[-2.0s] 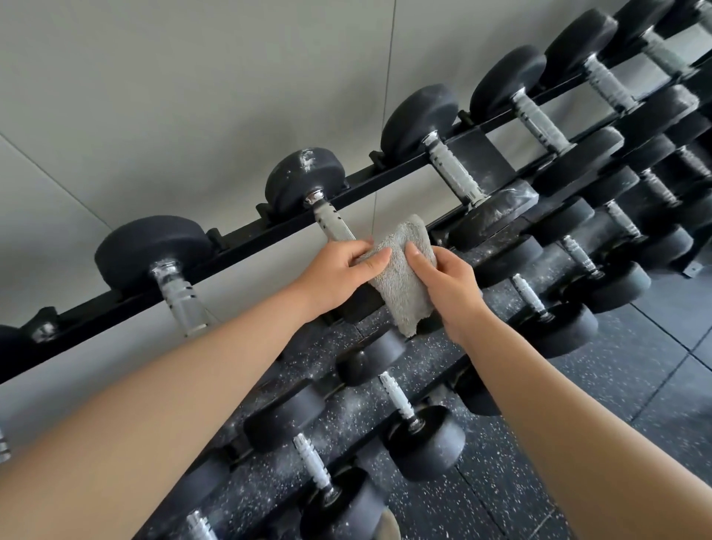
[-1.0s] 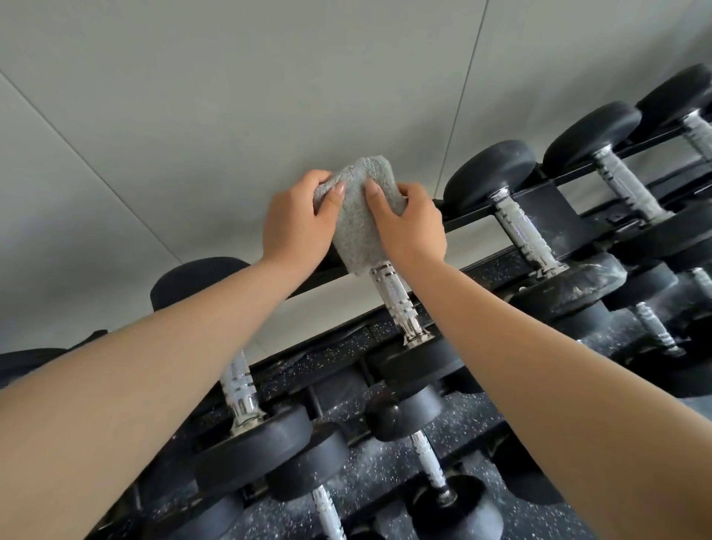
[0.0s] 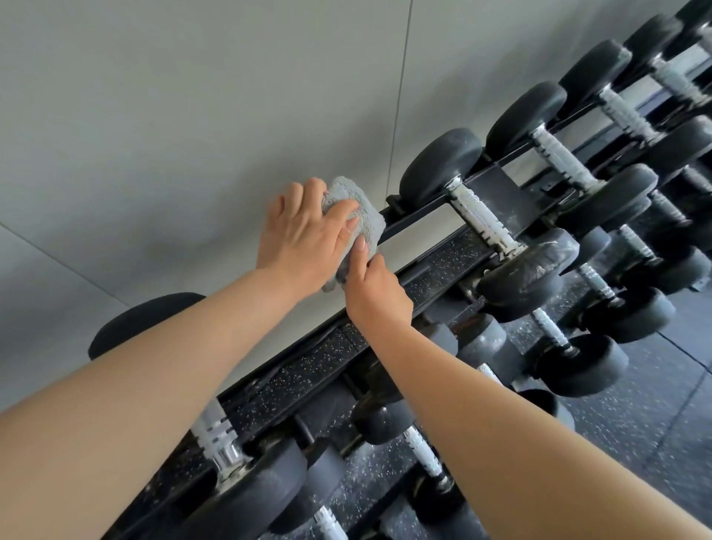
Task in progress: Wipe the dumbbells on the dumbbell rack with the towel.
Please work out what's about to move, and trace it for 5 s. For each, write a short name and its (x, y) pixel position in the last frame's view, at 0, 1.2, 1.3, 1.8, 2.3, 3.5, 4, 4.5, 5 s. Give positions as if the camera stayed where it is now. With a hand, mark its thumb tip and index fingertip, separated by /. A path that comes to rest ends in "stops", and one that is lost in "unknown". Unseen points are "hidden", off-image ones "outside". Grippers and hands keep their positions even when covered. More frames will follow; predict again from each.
gray towel: (352, 219) (358, 255) (352, 254) (352, 250) (357, 241) (349, 244) (342, 253) (354, 240) (346, 255)
left hand: (349, 221)/(339, 212) (374, 217)/(370, 214) (378, 220)/(368, 220) (364, 215)/(371, 220) (371, 196)/(359, 214) (370, 203)/(348, 221) (354, 200)/(354, 211) (371, 203)/(364, 215) (365, 206)/(363, 217)
right hand: (359, 240)/(357, 271) (386, 249)/(391, 251) (389, 248)/(390, 254) (404, 241)/(399, 250) (399, 237)/(396, 245) (401, 236)/(393, 248) (399, 234)/(386, 254) (402, 236)/(388, 254) (404, 235)/(394, 249)

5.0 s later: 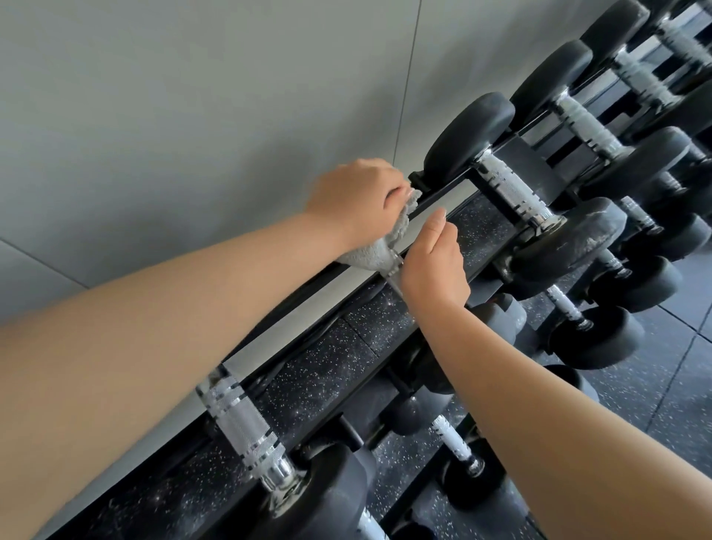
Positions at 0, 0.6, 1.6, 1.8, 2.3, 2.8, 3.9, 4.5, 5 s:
gray towel: (380, 238) (373, 230) (375, 206) (366, 207) (361, 246) (404, 248) (621, 212) (585, 203) (592, 198)
left hand: (404, 182)/(396, 195) (381, 181)/(394, 176) (360, 169)/(356, 179) (341, 181)/(346, 211) (357, 261)/(344, 267) (395, 241)/(378, 234) (598, 203)/(577, 185) (552, 165)/(546, 162) (538, 172)/(505, 193)
right hand: (445, 212)/(426, 230) (446, 217)/(426, 232) (428, 184)/(373, 227) (402, 178)/(387, 245) (386, 235)/(393, 245) (431, 225)/(430, 232) (669, 218)/(684, 188) (564, 196)/(582, 185) (586, 189)/(575, 186)

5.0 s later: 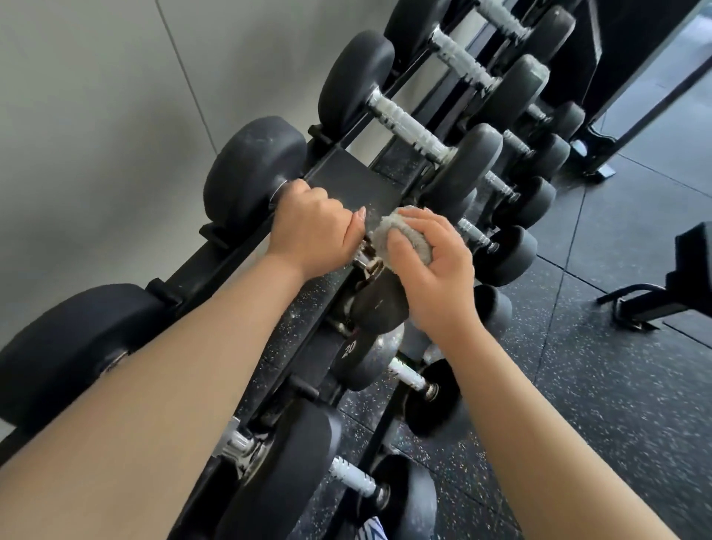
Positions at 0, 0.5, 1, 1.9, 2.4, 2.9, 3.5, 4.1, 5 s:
gray towel: (402, 238) (407, 236) (401, 226) (404, 252) (401, 263) (397, 272) (421, 246) (420, 244) (413, 267)
left hand: (353, 203)/(328, 228) (356, 200)/(327, 229) (363, 216)/(336, 228) (364, 229)/(346, 227) (362, 228)/(349, 225) (359, 225)/(347, 222) (356, 227)/(347, 227) (356, 225)/(348, 231) (413, 223)/(373, 239)
right hand: (392, 231)/(384, 225) (396, 234)/(392, 229) (402, 217)/(392, 223) (380, 257)/(379, 244) (384, 247)/(386, 238) (375, 258)/(388, 236) (398, 217)/(397, 225) (394, 226)/(389, 233) (440, 229)/(424, 246)

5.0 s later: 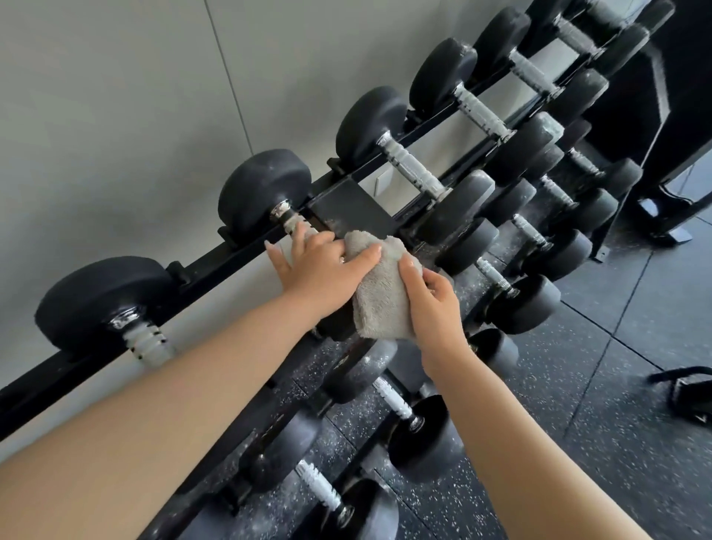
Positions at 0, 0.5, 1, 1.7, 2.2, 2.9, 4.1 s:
gray towel: (382, 286) (366, 245) (247, 162) (278, 166) (292, 192) (272, 194) (275, 199)
left hand: (380, 246)/(355, 257) (340, 209)/(329, 231) (201, 114)/(194, 137) (289, 176)/(294, 150) (318, 154)/(308, 172) (292, 152)/(306, 155) (315, 143)/(304, 157)
right hand: (401, 254)/(400, 270) (381, 203)/(390, 213) (272, 112)/(286, 125) (314, 206)/(318, 228) (326, 190)/(318, 228) (323, 187)/(311, 232) (327, 188)/(315, 228)

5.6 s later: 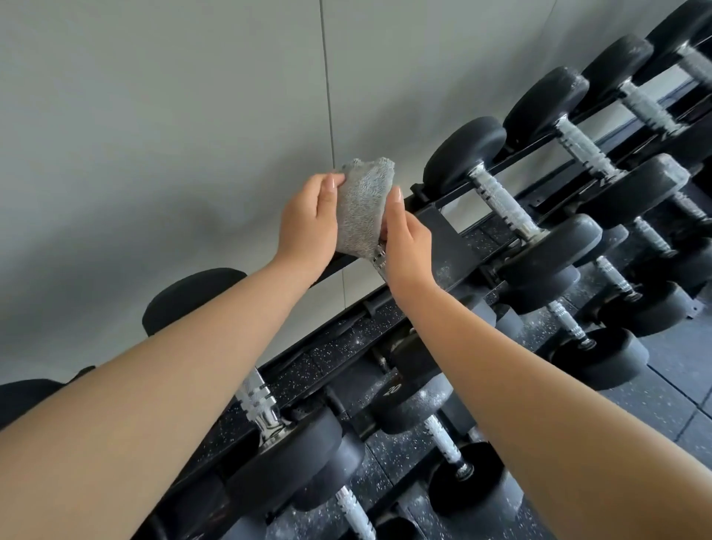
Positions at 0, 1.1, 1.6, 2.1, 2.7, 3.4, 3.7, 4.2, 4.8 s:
gray towel: (363, 207) (377, 264) (497, 263) (572, 232) (565, 231) (558, 222) (564, 218) (571, 219) (570, 215)
left hand: (332, 177)/(342, 178) (377, 257)/(364, 245) (488, 207)/(481, 228) (558, 190)/(542, 211) (539, 181)/(519, 198) (534, 198)/(510, 211) (532, 202)/(514, 208) (530, 206)/(519, 213) (534, 212)/(524, 211)
right hand: (391, 187)/(379, 239) (406, 250)/(407, 264) (543, 247)/(531, 276) (617, 212)/(609, 241) (615, 208)/(634, 175) (558, 205)/(548, 205) (565, 200)/(558, 202) (568, 197)/(551, 207) (569, 204)/(560, 200)

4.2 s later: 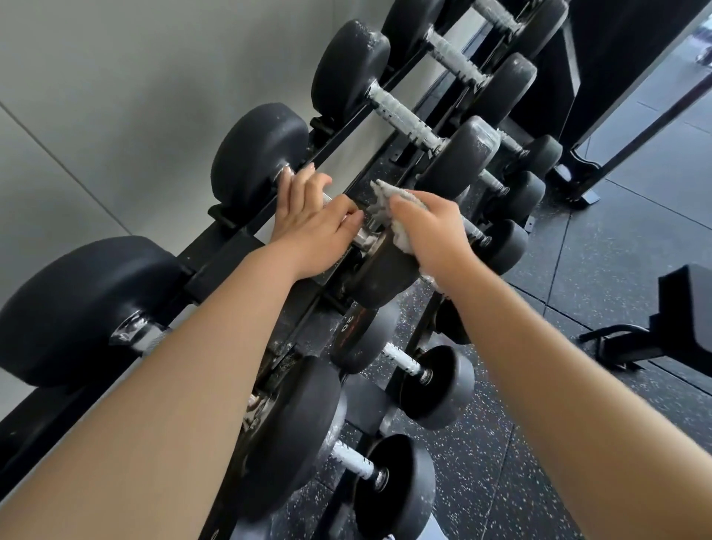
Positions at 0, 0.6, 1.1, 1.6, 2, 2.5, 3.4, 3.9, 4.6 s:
gray towel: (399, 219) (397, 218) (407, 213) (407, 214) (406, 214) (411, 218) (377, 262) (409, 236) (399, 240)
left hand: (356, 208)/(351, 214) (363, 214)/(356, 211) (361, 213)/(353, 208) (359, 211)/(351, 206) (359, 214)/(351, 209) (357, 211)/(349, 207) (340, 210)/(344, 199) stops
right hand: (390, 195)/(377, 209) (391, 207)/(383, 200) (408, 196)/(390, 210) (398, 194)/(383, 207) (401, 208)/(389, 202) (402, 196)/(400, 210) (337, 277)/(359, 249) (399, 212)/(393, 221) (384, 221)/(382, 216)

